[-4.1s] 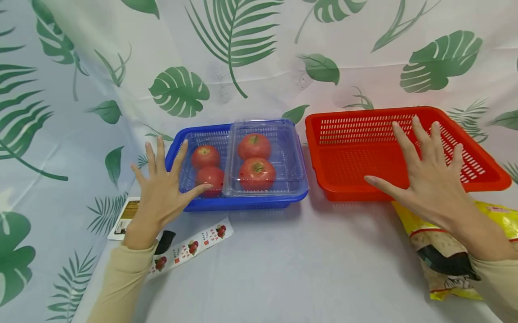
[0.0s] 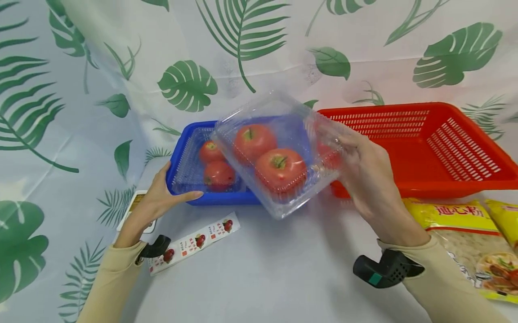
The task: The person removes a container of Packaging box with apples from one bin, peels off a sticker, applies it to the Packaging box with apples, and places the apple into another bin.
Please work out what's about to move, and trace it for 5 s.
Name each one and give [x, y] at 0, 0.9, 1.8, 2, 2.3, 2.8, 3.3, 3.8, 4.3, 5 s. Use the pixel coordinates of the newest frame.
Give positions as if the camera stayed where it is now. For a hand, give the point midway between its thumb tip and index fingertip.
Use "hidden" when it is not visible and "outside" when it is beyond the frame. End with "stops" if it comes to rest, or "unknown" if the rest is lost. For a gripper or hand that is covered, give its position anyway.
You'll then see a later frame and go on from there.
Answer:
clear plastic box with two red fruits: [279, 153] [309, 256] [309, 262] [309, 260] [304, 247] [304, 246] [300, 244] [304, 245] stops
white sticker backing strip: [196, 243] [196, 243] [196, 243] [196, 243] [196, 243] [196, 243] [196, 243] [196, 243] [208, 236] [192, 252]
left hand: [197, 173] [196, 174] [197, 173] [196, 173] [197, 173] [197, 173] [197, 173] [187, 199] [216, 228] [211, 239]
right hand: [344, 125] [365, 204] [348, 212] [343, 207] [343, 198] [355, 211] [352, 205] stops

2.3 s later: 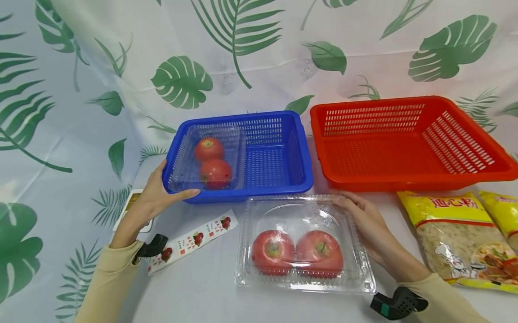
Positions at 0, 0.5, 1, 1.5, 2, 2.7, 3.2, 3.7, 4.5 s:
white sticker backing strip: [194, 241] [194, 241] [194, 241] [194, 241] [206, 234] [190, 250] [185, 258] [235, 246] [281, 246]
apple label sticker: [219, 224] [219, 224] [219, 224] [219, 224] [220, 225] [212, 223] [208, 228] [255, 207] [287, 207]
left hand: [193, 171] [193, 171] [193, 171] [183, 198] [213, 226] [209, 237] [211, 244] [253, 237] [293, 222]
right hand: [340, 193] [352, 206] [349, 200] [349, 202] [349, 203] [348, 203] [350, 210] [307, 237] [303, 228]

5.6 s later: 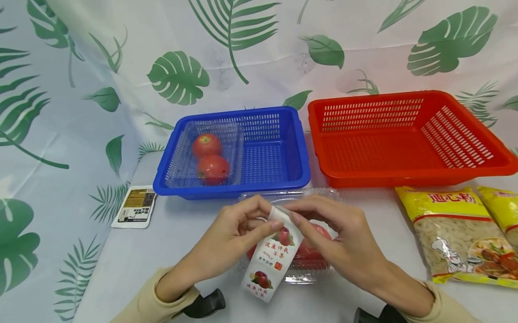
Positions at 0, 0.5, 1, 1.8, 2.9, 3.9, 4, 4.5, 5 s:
white sticker backing strip: [275, 251] [259, 246] [203, 231] [202, 248] [204, 234] stops
apple label sticker: [283, 212] [286, 205] [295, 196] [300, 203] [289, 207] [281, 215] [285, 221] [289, 234] [290, 232]
left hand: [288, 222] [271, 229] [207, 229] [218, 232] [232, 222] [285, 222] [286, 228] [291, 236] [291, 236]
right hand: [296, 216] [307, 207] [324, 199] [329, 204] [316, 211] [296, 224] [300, 213] [298, 227] [299, 229]

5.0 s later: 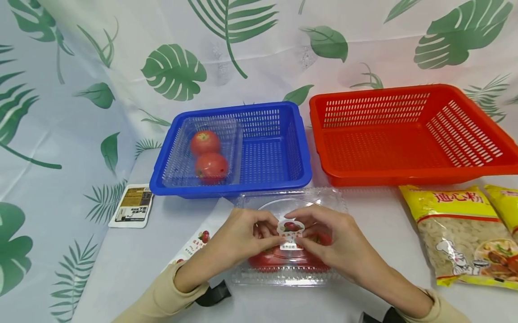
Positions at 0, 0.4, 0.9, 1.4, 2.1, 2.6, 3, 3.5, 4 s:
left hand: [291, 238] [290, 236] [288, 223] [287, 212] [288, 230] [290, 235] [285, 253] [286, 260] [249, 218]
right hand: [299, 231] [297, 228] [291, 218] [294, 210] [306, 228] [306, 232] [309, 247] [313, 257] [355, 215]

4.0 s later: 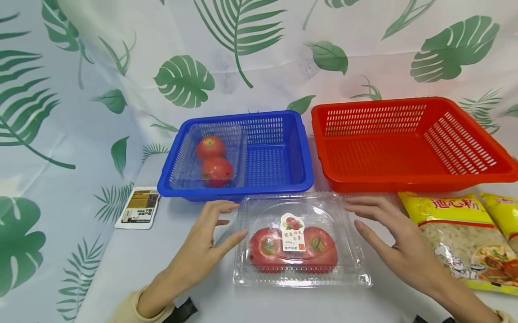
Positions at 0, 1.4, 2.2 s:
clear plastic box with two red fruits: [299, 240] [306, 271] [301, 248]
apple label sticker: [293, 232] [296, 279] [294, 240]
left hand: [253, 219] [268, 231] [251, 199]
right hand: [355, 217] [349, 234] [362, 239]

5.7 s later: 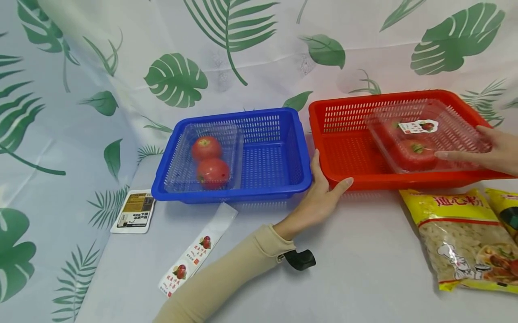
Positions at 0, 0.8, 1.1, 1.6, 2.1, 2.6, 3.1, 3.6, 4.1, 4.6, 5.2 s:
clear plastic box with two red fruits: [209, 157] [209, 157] [209, 157] [209, 157] [209, 157] [209, 157] [205, 158] [226, 156] [225, 157] [221, 152] [230, 138]

